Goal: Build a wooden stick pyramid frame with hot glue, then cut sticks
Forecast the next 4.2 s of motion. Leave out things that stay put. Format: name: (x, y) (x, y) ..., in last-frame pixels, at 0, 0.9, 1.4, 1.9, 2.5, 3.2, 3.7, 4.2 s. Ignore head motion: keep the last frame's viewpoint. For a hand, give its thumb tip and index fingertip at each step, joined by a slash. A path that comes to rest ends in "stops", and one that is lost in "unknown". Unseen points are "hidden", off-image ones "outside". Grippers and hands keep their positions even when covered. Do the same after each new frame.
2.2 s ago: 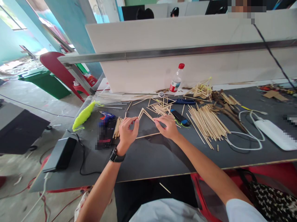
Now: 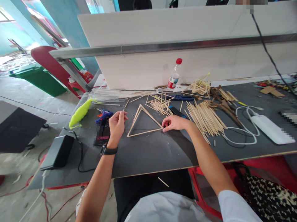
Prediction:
left hand: (123, 111)/(127, 115) (157, 133)/(157, 133) (155, 132)/(156, 133) (155, 132)/(156, 133) (155, 132)/(155, 133) (121, 107)/(122, 111) (135, 119)/(134, 122) (138, 120)/(133, 125)
right hand: (163, 132)/(163, 127) (162, 131)/(163, 128) (163, 130)/(164, 128) (163, 129)/(163, 128) (163, 129)/(163, 128) (161, 130)/(161, 126) (155, 125)/(158, 124) (155, 126)/(157, 124)

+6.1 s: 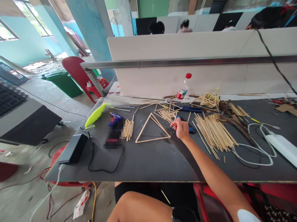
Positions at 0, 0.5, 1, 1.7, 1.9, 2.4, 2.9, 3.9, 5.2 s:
right hand: (179, 118)/(170, 127) (177, 118)/(169, 128) (178, 117)/(171, 127) (168, 123)/(167, 128) (167, 124)/(167, 128) (167, 124)/(167, 128) stops

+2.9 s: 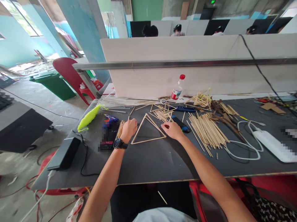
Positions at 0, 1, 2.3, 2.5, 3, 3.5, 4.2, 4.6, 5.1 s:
left hand: (136, 125)/(136, 125) (135, 118)/(135, 119) (139, 126)/(142, 125) (136, 124)/(137, 126) (141, 122)/(138, 126) (142, 125)/(139, 128) (137, 129)/(136, 131) (141, 136)/(136, 139) (145, 120)/(145, 122)
right hand: (162, 125)/(162, 129) (161, 123)/(161, 128) (160, 125)/(161, 132) (160, 125)/(162, 132) (159, 130)/(159, 132) (158, 131)/(158, 132) (159, 127)/(157, 126) (160, 125)/(157, 123) (159, 125)/(156, 121)

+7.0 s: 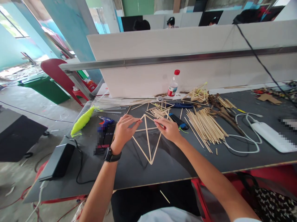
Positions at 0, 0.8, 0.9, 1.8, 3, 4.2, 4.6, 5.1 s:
wooden stick pyramid frame: (148, 135) (146, 133) (146, 132) (146, 133) (146, 133) (143, 126) (147, 136) (161, 132)
left hand: (141, 122)/(142, 121) (144, 124)/(143, 118) (144, 125)/(144, 118) (145, 125)/(145, 117) (140, 122)/(144, 116) (144, 126)/(143, 124) (147, 128)/(149, 124) (146, 127)/(146, 122)
right hand: (156, 123)/(153, 121) (156, 124)/(153, 122) (156, 124)/(153, 122) (156, 124)/(153, 122) (156, 124)/(153, 122) (158, 124)/(155, 124) (164, 131)/(159, 132) (172, 122)/(163, 126)

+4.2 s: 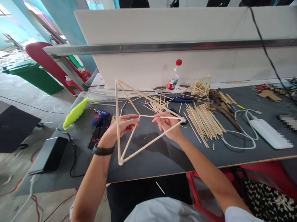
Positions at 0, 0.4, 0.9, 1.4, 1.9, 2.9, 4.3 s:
wooden stick pyramid frame: (140, 120) (144, 131) (159, 127) (168, 115) (151, 111) (161, 128) (167, 135)
left hand: (141, 120)/(140, 118) (144, 122)/(146, 119) (142, 121)/(143, 116) (142, 117)/(141, 114) (139, 114)/(141, 114) (134, 121)/(135, 112) (172, 141)/(172, 133)
right hand: (156, 119)/(153, 118) (162, 126)/(156, 127) (171, 117)/(161, 120) (169, 111)/(162, 116) (161, 116)/(156, 118) (154, 115)/(157, 124) (147, 136)/(152, 135)

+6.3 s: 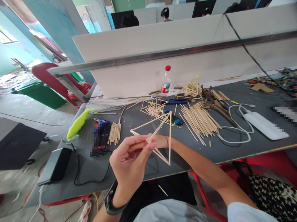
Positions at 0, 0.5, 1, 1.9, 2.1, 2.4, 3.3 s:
wooden stick pyramid frame: (155, 136) (154, 137) (146, 130) (142, 120) (140, 119) (140, 123) (141, 125)
left hand: (153, 142)/(146, 138) (145, 139)/(141, 134) (114, 124)/(112, 118) (120, 117)/(119, 114) (118, 119)/(117, 110) (127, 126)/(124, 120) (151, 135)/(147, 128)

